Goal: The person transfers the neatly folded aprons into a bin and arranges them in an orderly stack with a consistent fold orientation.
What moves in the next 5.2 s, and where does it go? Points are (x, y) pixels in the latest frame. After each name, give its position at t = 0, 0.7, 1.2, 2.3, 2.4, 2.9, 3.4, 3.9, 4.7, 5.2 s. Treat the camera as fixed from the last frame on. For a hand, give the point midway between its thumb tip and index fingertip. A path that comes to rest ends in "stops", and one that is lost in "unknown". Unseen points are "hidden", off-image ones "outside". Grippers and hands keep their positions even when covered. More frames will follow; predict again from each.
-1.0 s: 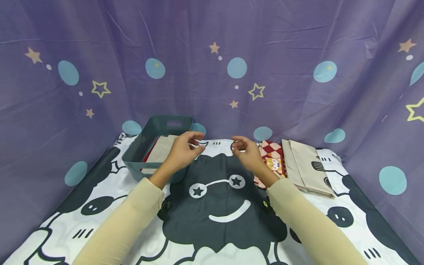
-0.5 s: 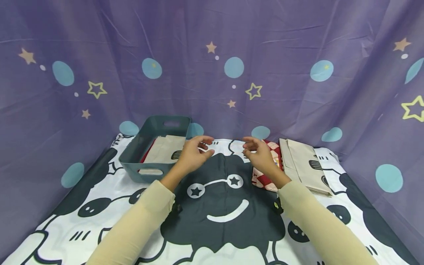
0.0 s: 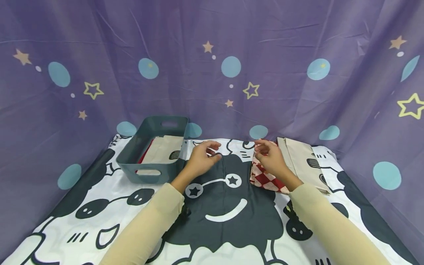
left hand: (216, 151) (230, 155) (240, 155) (267, 163) (269, 164) (278, 167) (281, 169) (280, 171) (282, 168) (280, 166)
right hand: (251, 148) (271, 151) (283, 154) (311, 160) (312, 161) (316, 167) (315, 172) (313, 172) (314, 166) (312, 164)

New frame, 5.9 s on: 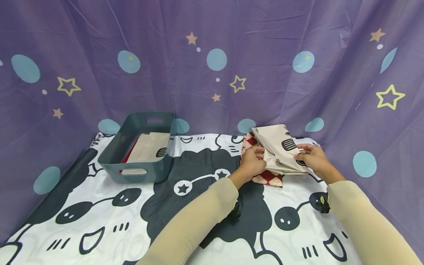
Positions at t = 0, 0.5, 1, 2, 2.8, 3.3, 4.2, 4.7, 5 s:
folded beige apron with black utensil print: (279, 148) (270, 147) (259, 146) (242, 146) (231, 146) (225, 144) (218, 137) (213, 131) (209, 128)
left hand: (260, 157) (250, 157) (239, 157) (221, 157) (209, 158) (201, 157) (194, 149) (188, 143) (183, 140)
right hand: (290, 152) (280, 152) (270, 151) (253, 150) (243, 150) (236, 148) (231, 140) (225, 134) (221, 132)

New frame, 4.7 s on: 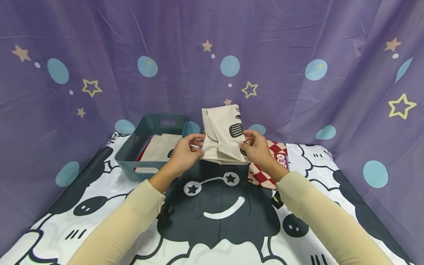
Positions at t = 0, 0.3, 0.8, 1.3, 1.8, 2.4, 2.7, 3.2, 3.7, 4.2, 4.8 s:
folded beige apron with black utensil print: (224, 134) (220, 131) (211, 127) (199, 127) (187, 126) (174, 125) (167, 127) (157, 130) (153, 132) (155, 146) (162, 143)
left hand: (199, 145) (195, 141) (184, 138) (172, 138) (161, 136) (148, 133) (141, 134) (133, 137) (129, 139) (126, 140) (134, 141)
right hand: (236, 138) (232, 135) (223, 131) (212, 131) (200, 129) (188, 128) (181, 129) (173, 131) (170, 132) (173, 134) (178, 135)

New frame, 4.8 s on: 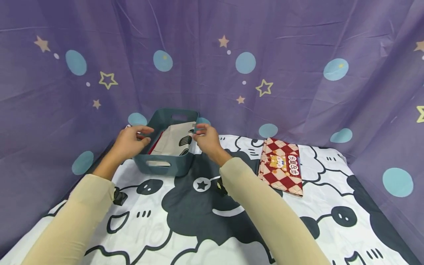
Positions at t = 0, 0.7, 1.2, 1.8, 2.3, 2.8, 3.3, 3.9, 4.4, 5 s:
left hand: (147, 134) (161, 133) (176, 133) (197, 136) (214, 139) (226, 145) (232, 149) (236, 154) (243, 160) (254, 162)
right hand: (190, 131) (204, 130) (213, 131) (227, 132) (241, 135) (255, 138) (264, 142) (271, 145) (282, 146) (290, 150)

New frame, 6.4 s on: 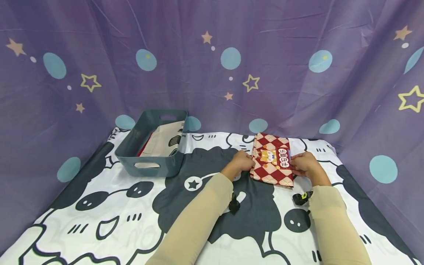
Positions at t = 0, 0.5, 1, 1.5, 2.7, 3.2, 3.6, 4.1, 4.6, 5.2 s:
folded red checkered apron: (272, 159) (271, 158) (272, 157) (268, 154) (256, 149) (248, 150) (241, 153) (234, 154) (228, 153) (222, 146)
left hand: (248, 164) (250, 162) (251, 161) (247, 158) (234, 153) (227, 155) (221, 156) (214, 157) (208, 158) (202, 151)
right hand: (285, 161) (282, 160) (281, 157) (279, 152) (268, 147) (260, 148) (254, 150) (248, 152) (241, 151) (237, 144)

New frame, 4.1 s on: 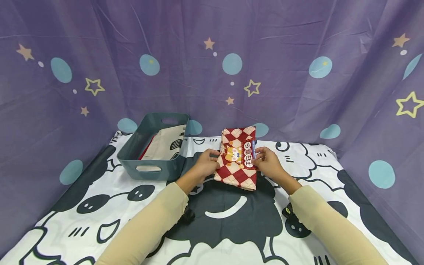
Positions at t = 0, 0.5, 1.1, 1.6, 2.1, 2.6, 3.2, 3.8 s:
folded red checkered apron: (237, 157) (230, 156) (226, 149) (222, 141) (216, 136) (205, 130) (187, 128) (171, 126)
left hand: (216, 161) (209, 161) (204, 155) (199, 147) (193, 141) (180, 135) (161, 133) (147, 130)
right hand: (249, 156) (242, 155) (239, 148) (235, 139) (230, 134) (219, 128) (200, 124) (184, 121)

